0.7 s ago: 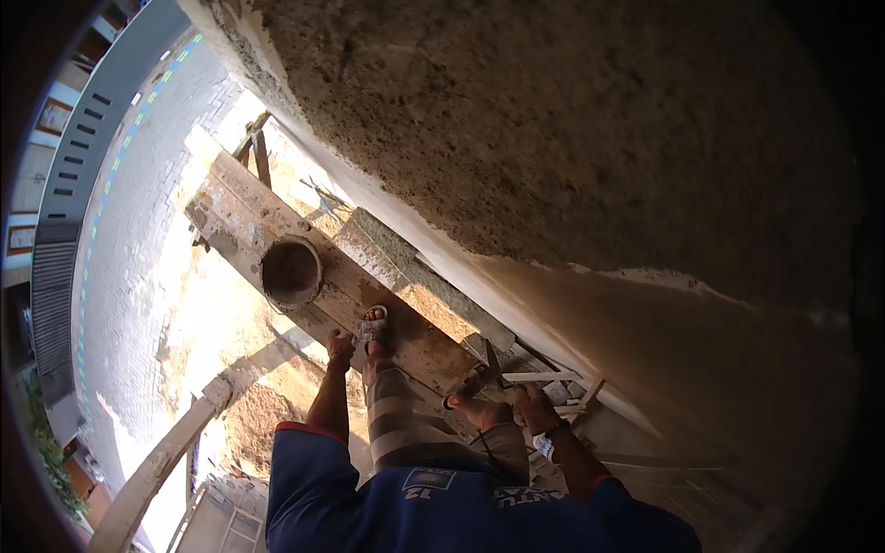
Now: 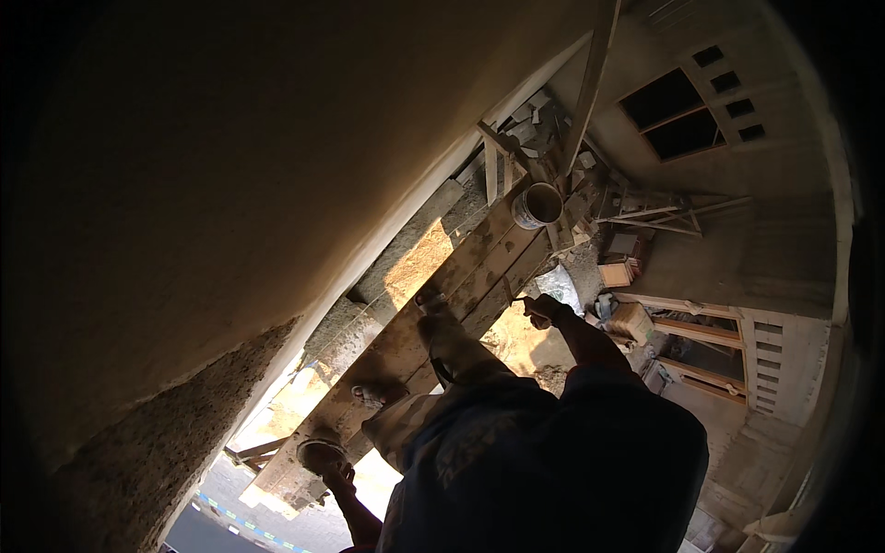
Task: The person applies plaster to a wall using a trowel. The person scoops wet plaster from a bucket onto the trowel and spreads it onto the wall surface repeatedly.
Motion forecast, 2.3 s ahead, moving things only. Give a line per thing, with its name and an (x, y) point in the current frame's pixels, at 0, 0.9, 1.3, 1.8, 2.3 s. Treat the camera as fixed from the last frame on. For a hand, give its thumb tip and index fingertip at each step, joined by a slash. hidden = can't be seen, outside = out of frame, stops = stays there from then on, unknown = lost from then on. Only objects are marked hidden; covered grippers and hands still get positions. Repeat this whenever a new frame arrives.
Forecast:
metal trowel: (514, 297) (550, 216) (539, 223) hidden hidden
plaster bucket: (538, 206) (538, 206) (538, 206) (539, 213) (513, 266)
left hand: (328, 461)/(329, 460) (319, 470)/(309, 468) (324, 469)/(314, 468) (330, 469)/(319, 469) (340, 470)/(330, 469)
right hand: (524, 307)/(531, 316) (553, 217)/(554, 224) (536, 229)/(542, 220) (527, 227)/(531, 228) (504, 293)/(509, 293)

